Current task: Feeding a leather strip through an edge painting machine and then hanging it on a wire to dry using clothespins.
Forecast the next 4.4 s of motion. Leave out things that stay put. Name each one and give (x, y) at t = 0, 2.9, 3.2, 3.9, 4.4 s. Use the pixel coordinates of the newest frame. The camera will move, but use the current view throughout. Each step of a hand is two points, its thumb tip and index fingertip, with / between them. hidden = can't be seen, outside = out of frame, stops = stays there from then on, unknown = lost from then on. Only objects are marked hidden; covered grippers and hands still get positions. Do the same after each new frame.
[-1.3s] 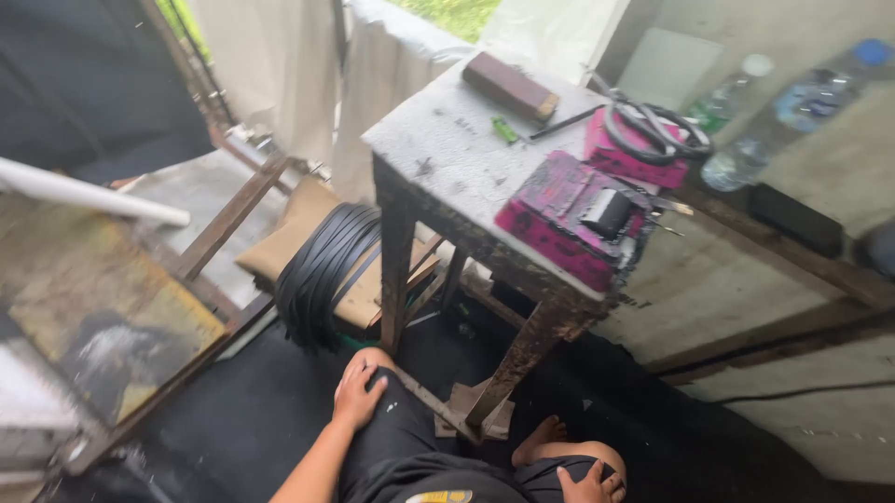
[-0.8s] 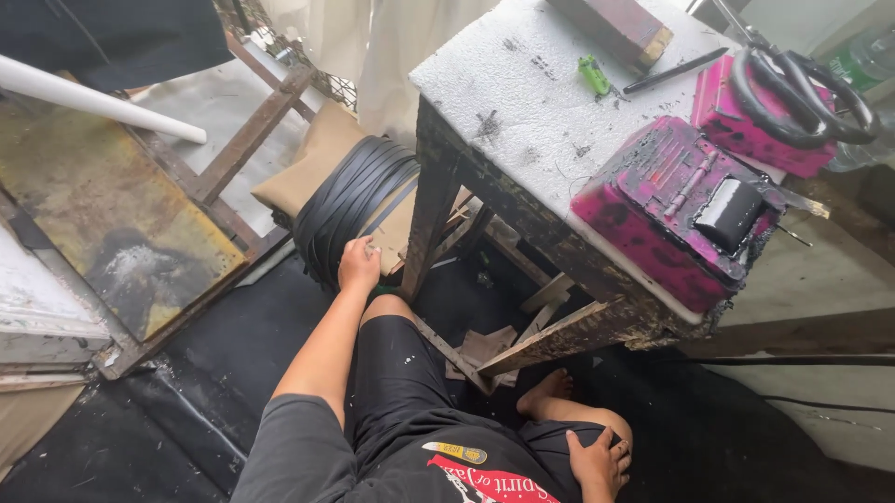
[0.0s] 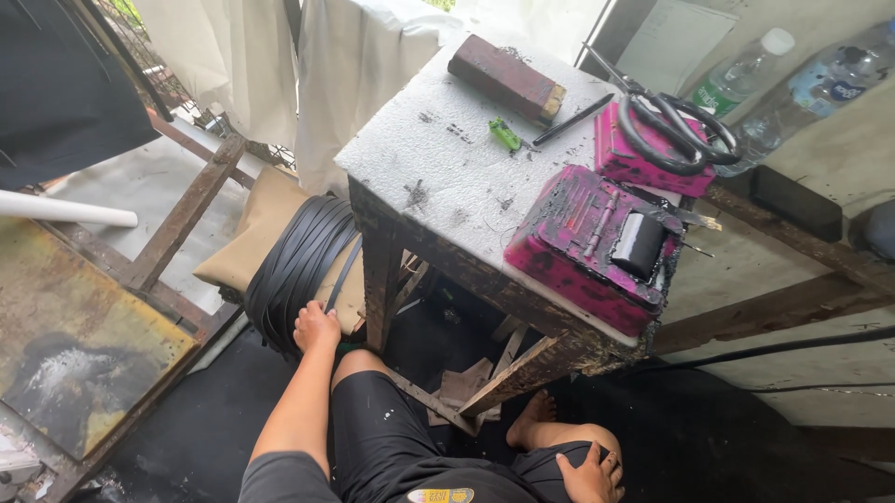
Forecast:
black leather strip: (344, 272) (449, 472) (578, 470) outside (687, 469)
left hand: (332, 309)/(321, 304) (152, 408)/(160, 398) (279, 395)/(260, 372) (583, 497)/(597, 463) (533, 456)/(553, 429)
right hand: (561, 448)/(599, 445) outside (745, 487)/(733, 471) outside/(652, 501) (838, 448)/(844, 441)

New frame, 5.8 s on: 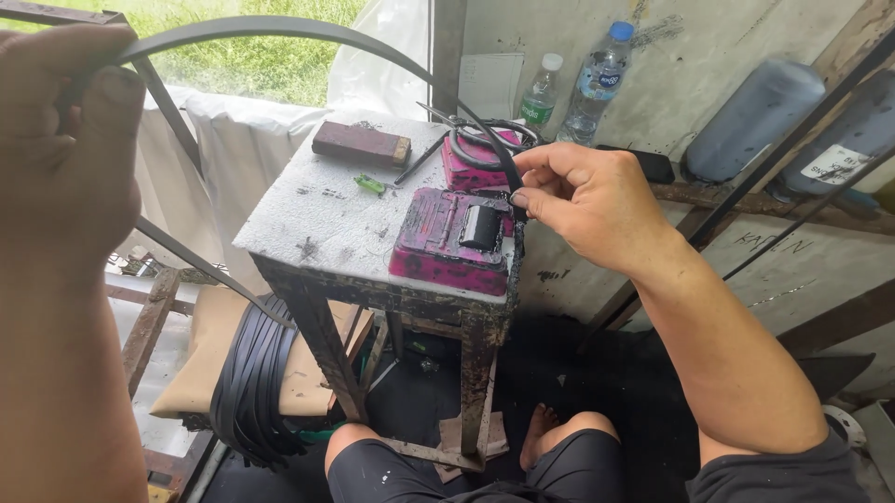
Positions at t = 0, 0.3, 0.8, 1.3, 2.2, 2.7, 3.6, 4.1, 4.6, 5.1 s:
black leather strip: (210, 28) (240, 44) (261, 80) (256, 100) (316, 180) (262, 213) stops
left hand: (120, 79)/(120, 40) (182, 81)/(193, 66) (244, 122)/(255, 109) (244, 128)/(252, 114) (370, 186)/(362, 133) (447, 185)/(447, 175) (432, 210)/(448, 206) (453, 220)/(460, 208) stops
right hand: (520, 197)/(515, 164) (527, 173)/(524, 157) (494, 200)/(500, 175) (476, 206)/(485, 187) (481, 205)/(472, 181) (479, 200)/(471, 190) (492, 215)/(476, 216) (514, 217)/(504, 220) (567, 226)/(560, 228) (669, 248)/(662, 251)

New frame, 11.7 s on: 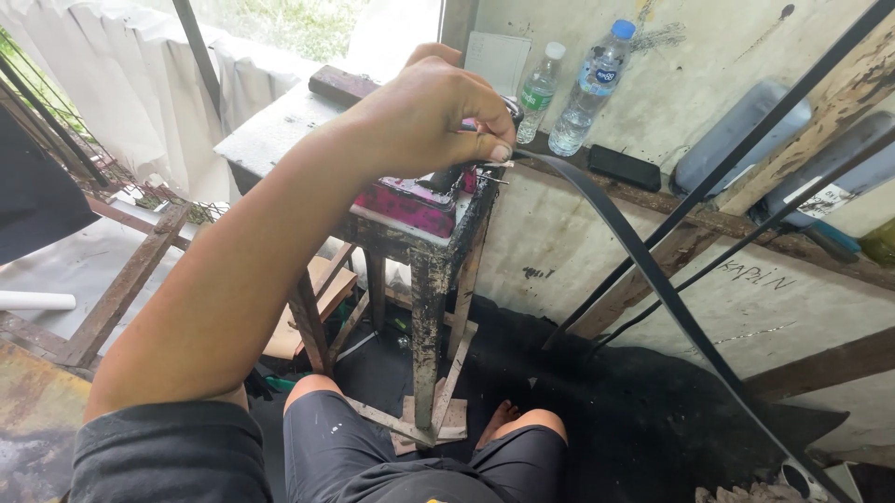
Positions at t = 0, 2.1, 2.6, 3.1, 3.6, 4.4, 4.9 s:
black leather strip: (668, 293) (655, 380) (643, 442) (716, 454) outside outside hidden
left hand: (508, 156)/(501, 156) (521, 119)/(523, 116) (662, 155)/(662, 170) outside outside outside unknown

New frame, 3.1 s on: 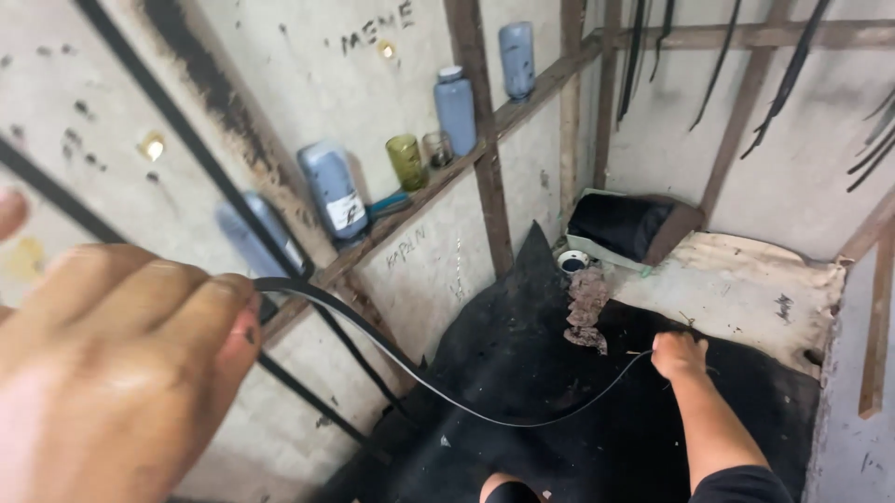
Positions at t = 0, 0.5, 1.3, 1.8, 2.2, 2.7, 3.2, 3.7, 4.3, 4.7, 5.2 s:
black leather strip: (468, 411) (597, 244) (696, 183) (759, 151) (784, 7) (745, 2) outside outside outside outside outside
left hand: (248, 285)/(233, 280) (468, 18)/(483, 38) (687, 8)/(658, 20) outside outside outside outside outside outside outside outside
right hand: (662, 352)/(652, 354) (705, 245)/(697, 246) (700, 4)/(720, 3) outside outside outside outside outside outside outside outside

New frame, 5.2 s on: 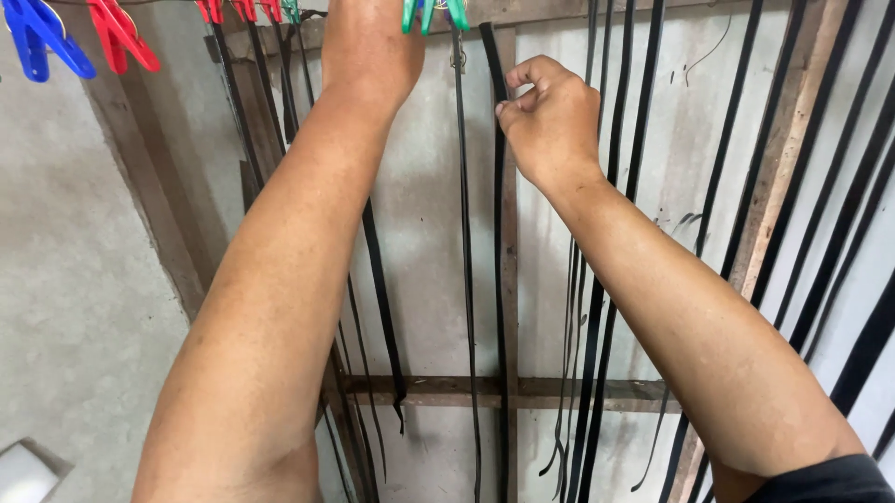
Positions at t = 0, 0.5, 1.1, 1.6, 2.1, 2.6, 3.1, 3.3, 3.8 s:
black leather strip: (499, 286) (495, 279) (495, 277) (494, 274) (478, 276) (468, 277) (470, 281) (470, 284) (468, 297)
blue clothespin: (436, 6) (443, 7) (450, 9) (455, 11) (461, 5) outside stops
left hand: (388, 29)/outside (369, 25)/(380, 15) (373, 15)/(395, 20) (379, 13)/(402, 20) (373, 36)/(405, 22) (381, 77)/outside (380, 113)/(415, 29) (390, 117)/(420, 38) (415, 167)/(428, 95)
right hand: (508, 107)/(507, 92) (512, 92)/(497, 77) (515, 79)/(493, 53) (509, 87)/(485, 63) (492, 93)/(470, 50) (482, 86)/(465, 45) (480, 88)/(467, 48) (477, 91)/(470, 49) (470, 108)/(469, 67)

